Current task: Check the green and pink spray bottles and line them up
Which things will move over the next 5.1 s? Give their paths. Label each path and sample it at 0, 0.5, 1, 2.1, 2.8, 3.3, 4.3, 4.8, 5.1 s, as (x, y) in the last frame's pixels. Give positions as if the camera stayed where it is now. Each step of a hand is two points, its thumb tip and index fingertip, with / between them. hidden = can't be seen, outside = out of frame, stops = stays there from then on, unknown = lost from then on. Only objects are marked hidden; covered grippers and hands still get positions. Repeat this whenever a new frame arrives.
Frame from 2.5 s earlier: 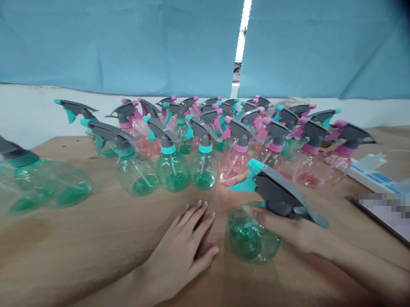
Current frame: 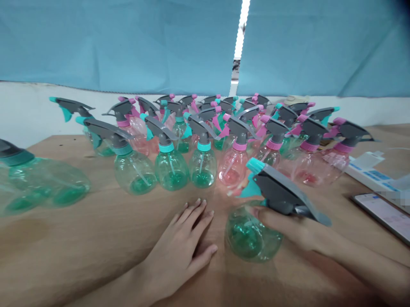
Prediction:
green spray bottle: (259, 218) (257, 217) hidden (258, 219) (263, 222) (262, 221) (130, 242) (66, 209) (85, 189)
left hand: (214, 246)/(214, 214) (214, 246)/(214, 214) (214, 246)/(214, 214) (213, 245)/(213, 214) (213, 244)/(213, 215) (212, 243)/(215, 213) (122, 282)/(123, 228) (79, 233)/(54, 198) (97, 211)/(68, 186)
right hand: (255, 210)/(278, 219) (244, 203)/(231, 174) unknown

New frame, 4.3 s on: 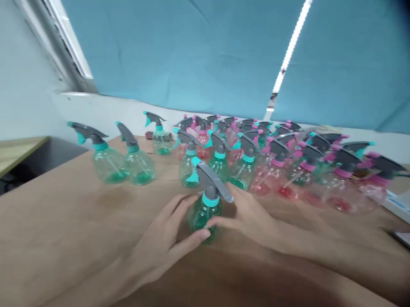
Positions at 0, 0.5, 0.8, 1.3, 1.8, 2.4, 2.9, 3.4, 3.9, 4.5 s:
green spray bottle: (208, 207) (158, 181) (164, 172) (164, 168) (166, 160) stops
green spray bottle: (190, 162) (190, 162) (190, 164) (192, 165) (192, 172) (210, 196) (259, 221) (297, 233) (304, 222) (309, 222)
left hand: (206, 228)/(205, 197) (166, 198)/(152, 173) (169, 188)/(155, 167) (170, 182)/(158, 161) (172, 178)/(160, 156) (195, 212)/(188, 182) (268, 258)/(257, 206) (313, 278)/(302, 214) (261, 246)/(259, 202) (255, 229)/(252, 203)
right hand: (205, 224)/(213, 200) (161, 175)/(172, 163) (179, 148)/(185, 134) (184, 143)/(185, 136) (182, 149)/(184, 142) (203, 170)/(202, 158) (290, 222)/(274, 183) (309, 217)/(296, 196) (304, 193)/(304, 195) (308, 189)/(317, 202)

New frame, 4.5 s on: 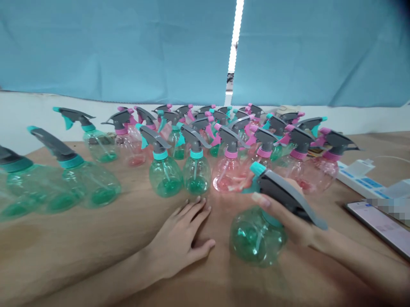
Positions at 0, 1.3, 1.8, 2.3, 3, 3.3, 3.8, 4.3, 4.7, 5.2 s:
green spray bottle: (264, 226) (258, 208) (258, 209) (263, 212) (262, 210) (263, 210) (263, 209) (263, 208) (263, 210) (264, 211)
left hand: (212, 243)/(211, 209) (209, 235)/(211, 209) stops
right hand: (251, 195)/(264, 208) (245, 187)/(231, 176) (245, 188)/(233, 183) (253, 188)/(263, 208) (249, 193)/(236, 182) (246, 192)/(232, 168) (246, 192)/(229, 164) (246, 192)/(228, 168) (247, 193)/(232, 178) (247, 191)/(254, 200)

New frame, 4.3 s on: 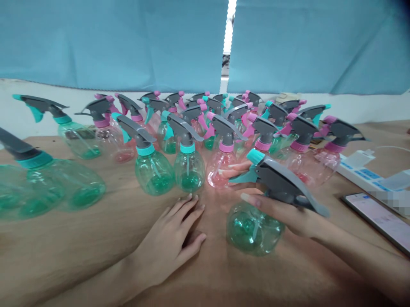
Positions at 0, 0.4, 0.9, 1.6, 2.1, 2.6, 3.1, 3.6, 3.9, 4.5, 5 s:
right hand: (242, 195)/(222, 166) (244, 195)/(226, 178) (243, 191)/(252, 201) (243, 192)/(230, 185) (243, 191)/(224, 164) (242, 190)/(224, 168) (243, 190)/(225, 172) (242, 193)/(236, 184) (241, 193)/(235, 183) (246, 192)/(250, 200) (240, 203)/(226, 187)

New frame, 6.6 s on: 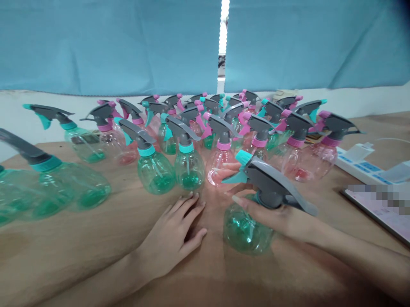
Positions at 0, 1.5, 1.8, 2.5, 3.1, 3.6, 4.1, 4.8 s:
green spray bottle: (255, 213) (254, 213) (254, 215) (161, 240) (84, 228) (109, 189) (111, 180) (112, 176)
green spray bottle: (154, 165) (154, 165) (154, 165) (154, 165) (154, 165) (151, 170) (162, 165) (168, 197)
left hand: (203, 230)/(206, 205) (203, 228)/(206, 204) (209, 238)/(214, 211) (158, 277)/(152, 231) (105, 248)/(83, 214) (117, 208)/(93, 178) (119, 200)/(96, 171) (112, 239)/(90, 196)
right hand: (235, 199)/(233, 207) (248, 201)/(263, 207) (247, 199)/(265, 206) (142, 222)/(128, 204) (22, 264)/(45, 203) (96, 155)/(105, 127) (130, 142)/(129, 127) (125, 178)/(119, 157)

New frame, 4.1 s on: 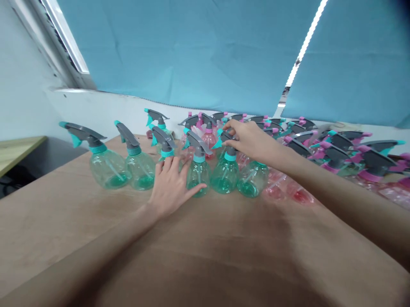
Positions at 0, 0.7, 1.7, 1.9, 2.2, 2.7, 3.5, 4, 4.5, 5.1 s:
green spray bottle: (226, 165) (240, 193) (308, 234) (309, 233) (318, 231) (325, 230) (329, 234) (326, 235) (331, 234) (330, 233)
left hand: (207, 185)/(192, 159) (220, 210)/(205, 175) (350, 295)/(319, 221) (351, 296)/(314, 220) (314, 277)/(294, 219) (283, 252)/(276, 217) (283, 249)/(280, 221) (281, 247)/(277, 221) stops
right hand: (225, 143)/(223, 131) (244, 168)/(237, 152) (338, 230)/(326, 193) (341, 213)/(331, 205) (332, 202)/(332, 200) (331, 204)/(336, 199) (338, 203)/(330, 209) (332, 206)/(310, 196) (336, 206)/(316, 196) (334, 204)/(311, 191)

